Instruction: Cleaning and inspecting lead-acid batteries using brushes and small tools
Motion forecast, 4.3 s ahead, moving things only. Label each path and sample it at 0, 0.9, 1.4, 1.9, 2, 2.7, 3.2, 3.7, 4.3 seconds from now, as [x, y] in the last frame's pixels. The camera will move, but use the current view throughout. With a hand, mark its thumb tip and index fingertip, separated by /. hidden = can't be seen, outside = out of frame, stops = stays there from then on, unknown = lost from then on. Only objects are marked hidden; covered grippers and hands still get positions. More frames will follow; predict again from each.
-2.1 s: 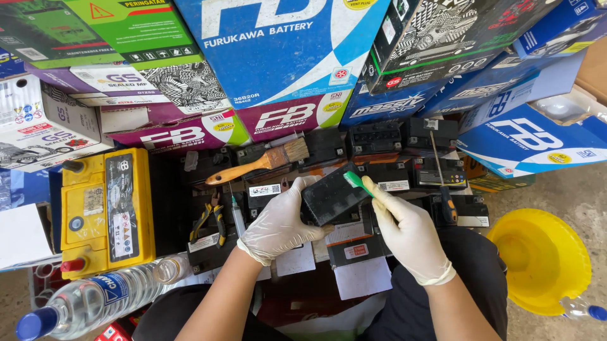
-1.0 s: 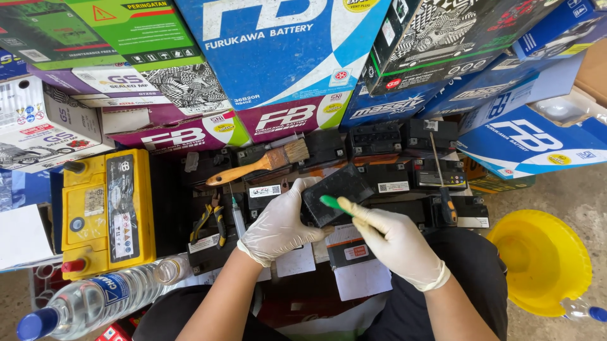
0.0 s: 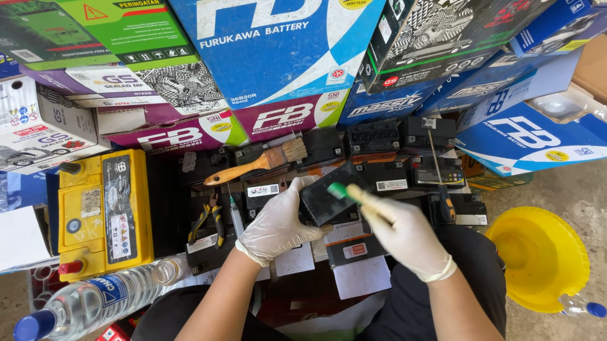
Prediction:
green toothbrush: [353, 198] [352, 200] [358, 199] [361, 197] [362, 195] [348, 203] [350, 200] [368, 187] [358, 195]
right hand: [364, 212]/[350, 194] [363, 217]/[351, 190] [369, 209]/[355, 187] [373, 212]/[359, 186] [375, 210]/[362, 184] [360, 218]/[346, 192] [364, 216]/[351, 195] [380, 202]/[368, 179] [367, 209]/[355, 190]

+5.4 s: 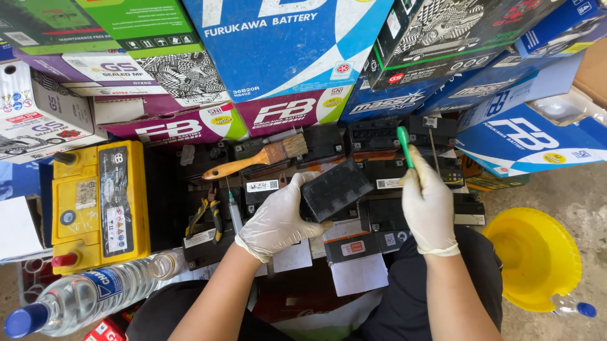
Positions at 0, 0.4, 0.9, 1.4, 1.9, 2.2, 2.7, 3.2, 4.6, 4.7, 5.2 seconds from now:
small black GS motorcycle battery: [337, 190] [336, 193] [336, 194] [335, 190] [339, 204] [342, 211] [344, 210] [353, 207] [337, 210] stops
green toothbrush: [408, 153] [380, 159] [379, 153] [385, 157] stops
left hand: [330, 228]/[316, 182] [330, 227]/[316, 181] [332, 228]/[320, 178] [337, 221]/[320, 179] [320, 198]/[330, 192] [318, 195]/[337, 206] [308, 175]/[340, 203] [340, 238]/[312, 182] [213, 203]/[214, 182] [209, 207]/[210, 185] [199, 222]/[200, 185]
right hand: [414, 173]/[410, 149] [383, 170]/[386, 149] [383, 170]/[375, 152] [376, 171]/[360, 158] [370, 210]/[356, 157] [350, 204]/[350, 162] [342, 208]/[351, 167] [359, 193]/[364, 170] [394, 172]/[382, 153] [401, 172]/[390, 153] [399, 171]/[391, 154]

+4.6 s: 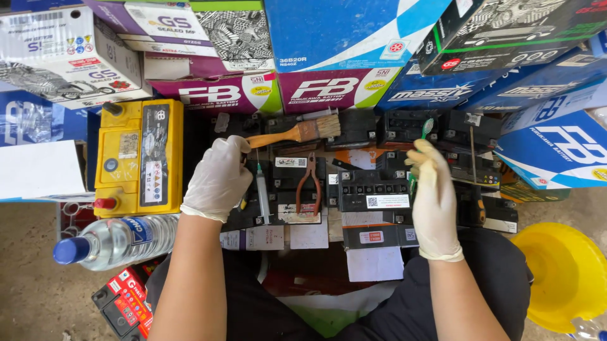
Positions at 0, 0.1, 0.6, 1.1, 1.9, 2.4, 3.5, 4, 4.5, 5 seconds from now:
yellow-and-black handled cutting pliers: [243, 189] [243, 189] [236, 184] [242, 169] [395, 181] [381, 138] [376, 155] [363, 157] [342, 153] [333, 151]
left hand: [241, 172]/[244, 152] [237, 176]/[239, 154] [225, 189]/[230, 153] [227, 177]/[229, 127] [372, 180]/[354, 124] [347, 154]/[344, 111] [337, 178]/[347, 151] [338, 187]/[355, 160] [336, 189]/[353, 162] [337, 189]/[350, 159]
right hand: [432, 162]/[420, 142] [439, 162]/[429, 142] [436, 162]/[429, 144] [444, 176]/[459, 154] [395, 190]/[379, 160] [374, 171]/[382, 114] [382, 164]/[374, 138] [370, 168]/[363, 138] [357, 158]/[342, 131] [345, 163]/[337, 125]

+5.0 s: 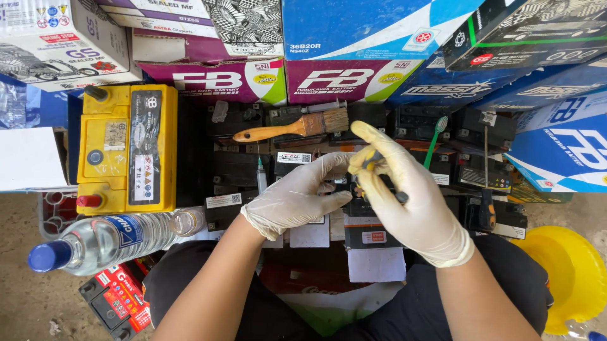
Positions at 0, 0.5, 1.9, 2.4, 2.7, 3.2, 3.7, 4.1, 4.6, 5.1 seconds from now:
yellow-and-black handled cutting pliers: [371, 172] [369, 182] [370, 188] [376, 184] [366, 190] [373, 181] [372, 186] [377, 187] [379, 194] [376, 187]
right hand: [364, 170]/[357, 127] [369, 179]/[353, 151] [379, 179]/[365, 164] [390, 173]/[386, 153] [373, 183]/[356, 166] [372, 177]/[376, 144] [377, 186]/[375, 156] [370, 195]/[370, 159] [368, 202]/[356, 178] [370, 189]/[358, 176]

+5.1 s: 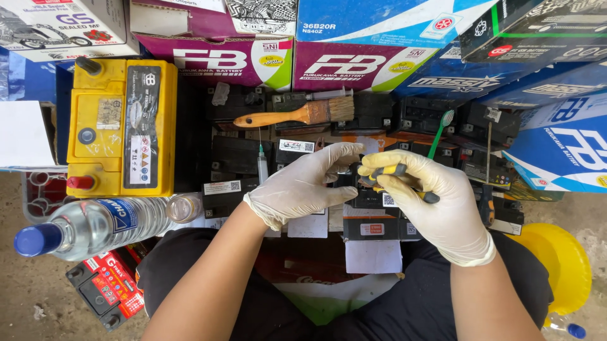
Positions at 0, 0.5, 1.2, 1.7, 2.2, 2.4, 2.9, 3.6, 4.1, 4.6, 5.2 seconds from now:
yellow-and-black handled cutting pliers: [386, 178] [388, 181] [400, 170] [403, 174] [395, 174] [401, 172] [407, 170] [415, 169] [422, 168] stops
left hand: [355, 193]/[365, 150] [353, 192]/[365, 152] [356, 185]/[369, 151] [356, 189]/[369, 146] [359, 188]/[370, 147] [361, 185]/[373, 146] [373, 186]/[374, 147] [377, 179]/[388, 173] [368, 173]/[368, 176] [288, 150]/[286, 152] [280, 154]/[281, 152]
right hand: [379, 180]/[368, 166] [381, 182]/[376, 159] [405, 164]/[407, 140] [400, 170]/[401, 149] [391, 175]/[393, 149] [401, 164]/[401, 141] [415, 156]/[412, 136] [438, 155]/[437, 132] [448, 155]/[449, 131] stops

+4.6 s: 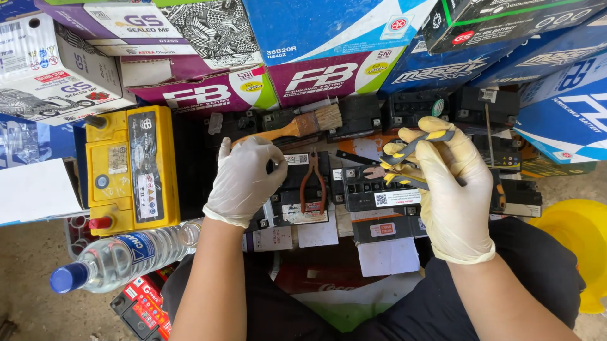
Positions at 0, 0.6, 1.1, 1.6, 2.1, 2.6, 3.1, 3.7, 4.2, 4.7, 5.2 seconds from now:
yellow-and-black handled cutting pliers: [402, 164] [403, 165] [403, 166] [402, 169] [391, 172] [385, 177] [389, 182] [384, 179] [390, 173] [386, 181] [391, 176]
left hand: [282, 164]/[281, 166] [278, 168]/[280, 166] [281, 174]/[280, 167] [292, 159]/[291, 146] [350, 180]/[358, 151] [351, 181]/[357, 153] stops
right hand: [423, 148]/[423, 124] [420, 149]/[419, 127] [419, 150]/[420, 127] [412, 154]/[410, 132] [386, 171]/[380, 150] [376, 181]/[365, 165] [377, 187]/[363, 177] [370, 184]/[360, 167] [386, 166]/[379, 151] [386, 175]/[375, 161] [391, 170]/[386, 152]

